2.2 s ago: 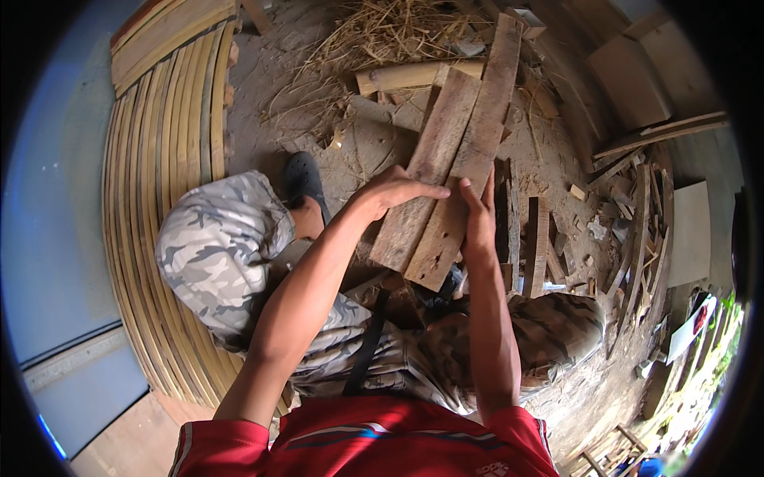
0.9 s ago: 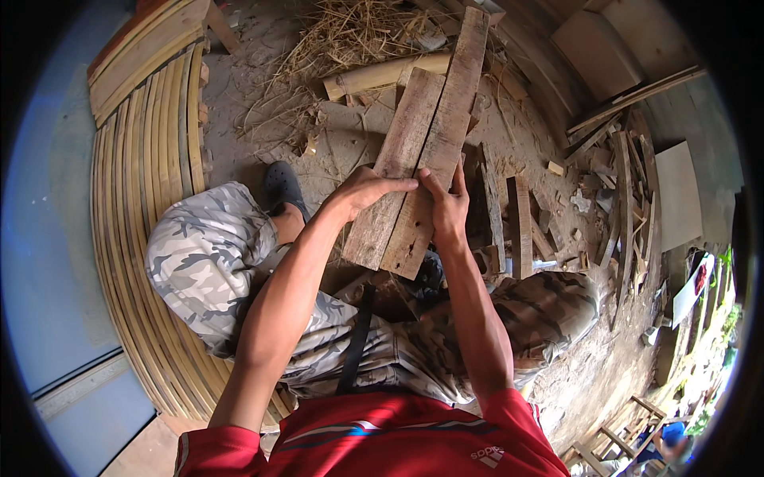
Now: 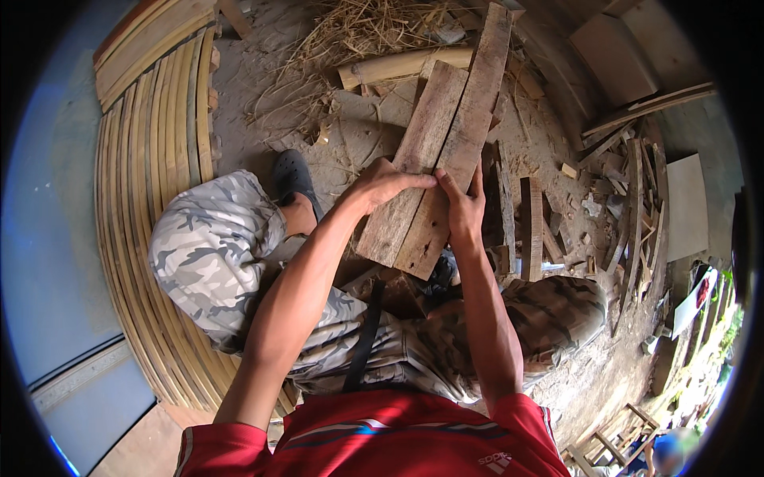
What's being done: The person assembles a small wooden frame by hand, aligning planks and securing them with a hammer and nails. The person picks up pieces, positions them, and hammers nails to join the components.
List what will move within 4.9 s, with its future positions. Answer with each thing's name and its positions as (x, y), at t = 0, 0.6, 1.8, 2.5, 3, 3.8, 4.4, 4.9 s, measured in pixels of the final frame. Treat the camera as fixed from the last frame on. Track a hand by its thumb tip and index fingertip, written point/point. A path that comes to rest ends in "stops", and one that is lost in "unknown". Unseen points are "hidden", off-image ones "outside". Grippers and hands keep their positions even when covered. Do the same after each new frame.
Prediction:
wooden side frame with short top plank: (414, 161) (411, 158) (410, 159) (408, 157) (407, 154) (407, 156) (405, 153) (392, 155)
wooden side frame with long top plank: (466, 141) (463, 137) (463, 137) (457, 142) (457, 136) (459, 130) (456, 127) (447, 128)
left hand: (436, 188)/(422, 176) (429, 184)/(418, 177) (433, 181)/(423, 172) (430, 181)/(417, 173) (427, 179)/(413, 172) (432, 173)/(396, 157) (434, 167)/(411, 155) (420, 167)/(384, 154)
right hand: (441, 172)/(471, 155) (437, 171)/(470, 155) (439, 170)/(467, 156) (406, 227)/(417, 212) (394, 227)/(421, 209) (400, 225)/(427, 209) (393, 223)/(424, 208) (389, 224)/(421, 208)

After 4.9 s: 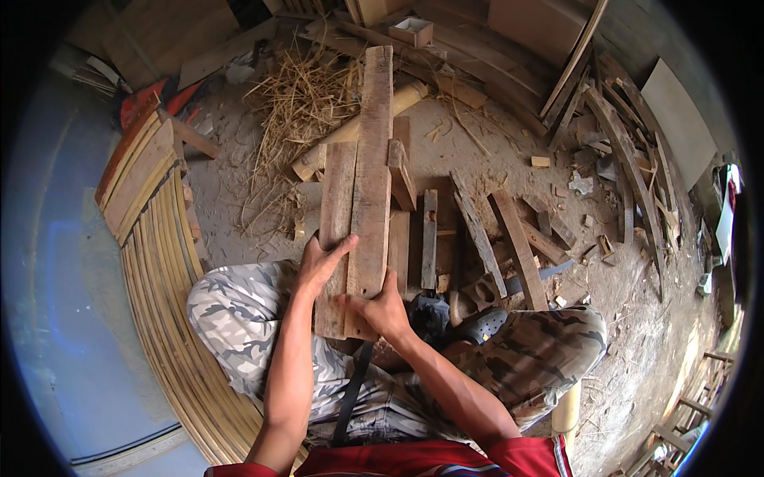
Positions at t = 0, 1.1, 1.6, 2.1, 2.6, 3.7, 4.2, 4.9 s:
wooden side frame with short top plank: (335, 236) (327, 229) (335, 233) (345, 233) (365, 231) (417, 239) (345, 241) (354, 240)
wooden side frame with long top plank: (372, 193) (368, 189) (373, 194) (379, 196) (400, 193) (451, 190) (379, 193) (389, 193)
left hand: (355, 240)/(335, 235) (351, 232)/(337, 232) (360, 231)/(350, 230) (366, 232)/(357, 229) (386, 233)/(373, 228) (434, 238)/(407, 239) (365, 246)/(362, 239) (375, 242)/(366, 237)
right hand: (343, 298)/(378, 273) (335, 303)/(374, 271) (348, 303)/(374, 264) (358, 306)/(378, 266) (382, 268)/(405, 254) (448, 263)/(460, 255) (365, 267)/(386, 247) (369, 274)/(394, 252)

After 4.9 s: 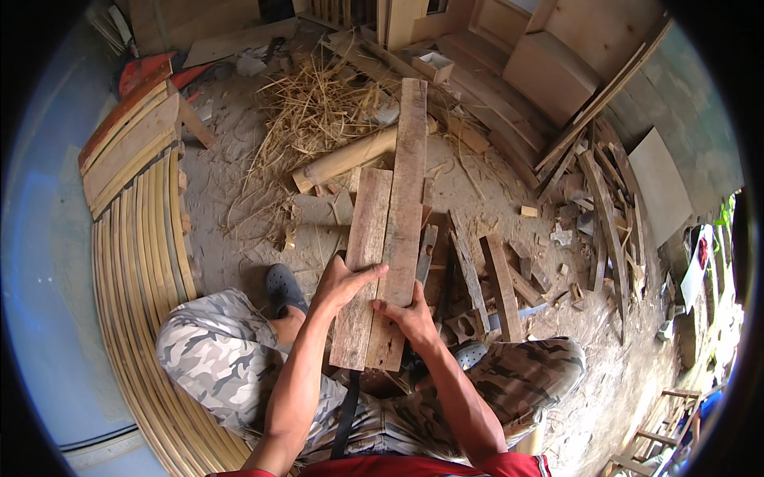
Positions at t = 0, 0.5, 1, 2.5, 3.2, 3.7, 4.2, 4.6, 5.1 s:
wooden side frame with short top plank: (363, 265) (365, 260) (361, 264) (351, 261) (344, 266) (342, 266) (365, 267) (371, 264) (355, 265)
weathered gray wooden plank: (468, 270) (468, 270) (468, 270) (468, 270) (465, 260) (460, 259) (520, 191) (485, 144) (438, 152)
left hand: (389, 271)/(373, 263) (393, 264)/(376, 258) (386, 267)/(368, 257) (373, 265)/(354, 258) (369, 243)/(347, 241) (378, 247)/(349, 234) (394, 242)/(356, 224) (387, 231)/(367, 230) (372, 220)/(361, 233)
right hand: (377, 301)/(397, 281) (375, 301)/(399, 277) (371, 301)/(398, 277) (363, 302)/(386, 281) (470, 286)/(485, 290) (461, 295)/(468, 300) (524, 269)/(529, 260) (521, 238)/(543, 201) (506, 206)/(514, 158)

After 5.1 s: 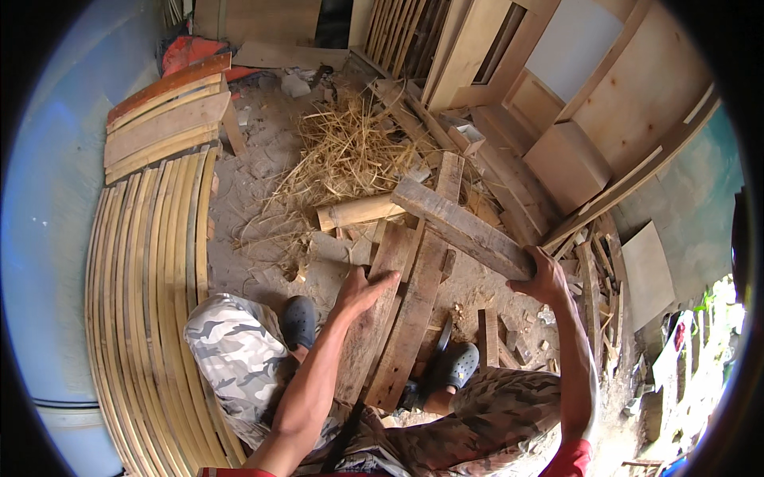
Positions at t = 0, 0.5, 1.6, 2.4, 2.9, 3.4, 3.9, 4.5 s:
wooden side frame with short top plank: (372, 312) (342, 280) (333, 301) (329, 308) (325, 306) stops
weathered gray wooden plank: (466, 229) (448, 203) (412, 214) (406, 232) (406, 231) (406, 231) (406, 231) (424, 237)
left hand: (400, 276)/(382, 285) (388, 229)/(348, 226) (360, 245)/(329, 243) (359, 262)/(347, 262) (367, 261)/(330, 227) (372, 262)/(324, 216) (364, 260)/(326, 204) (375, 246)/(362, 194)
right hand: (513, 285)/(527, 246) (496, 261)/(513, 222) (471, 259)/(481, 218) (465, 276)/(466, 226) (461, 270)/(456, 226) (462, 268)/(461, 224) (456, 253)/(475, 228) (408, 301)/(420, 302)

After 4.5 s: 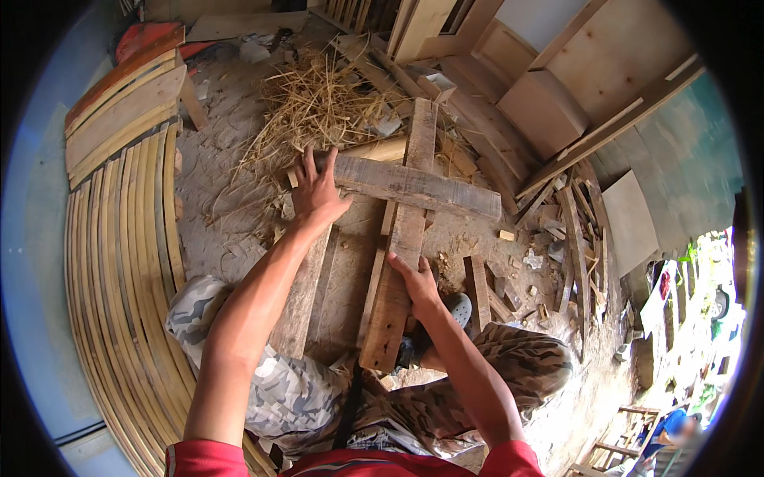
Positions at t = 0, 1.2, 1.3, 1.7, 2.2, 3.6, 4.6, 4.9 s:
wooden side frame with long top plank: (407, 236) (469, 252) (473, 253) (495, 255) (468, 242) stops
left hand: (352, 200)/(333, 147) (335, 201)/(321, 151) (335, 201)/(321, 151) (334, 196)/(322, 146) (335, 197)/(324, 148) (342, 203)/(326, 147) (322, 160)/(307, 175) (320, 164)/(310, 175)
right hand: (392, 254)/(404, 254) (459, 271)/(459, 270) (463, 270)/(463, 270) (481, 262)/(483, 263) (454, 261)/(460, 258) (458, 261)/(479, 253) (382, 206)/(384, 164) (382, 204)/(375, 170)

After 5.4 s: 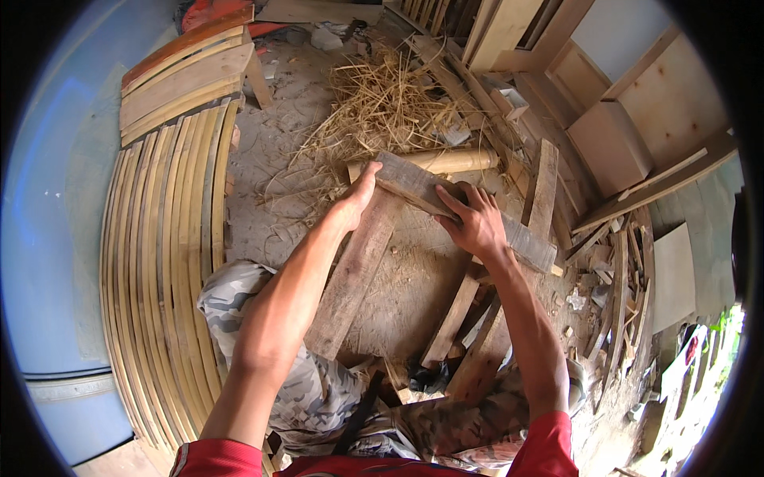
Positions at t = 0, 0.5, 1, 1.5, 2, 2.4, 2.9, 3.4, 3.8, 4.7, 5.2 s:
wooden side frame with long top plank: (518, 280) (518, 280) (518, 280) (518, 280) (518, 280) (518, 280) (518, 280) (518, 280) (518, 280) (493, 266) (510, 285)
right hand: (442, 219)/(440, 188) (448, 219)/(444, 188) (446, 217)/(442, 186) (444, 217)/(447, 179) (443, 215)/(448, 177) (438, 214)/(441, 179) (439, 216)/(448, 180) (452, 210)/(466, 177) (531, 226)/(550, 208) (428, 354)/(426, 358) (426, 361)/(425, 363)

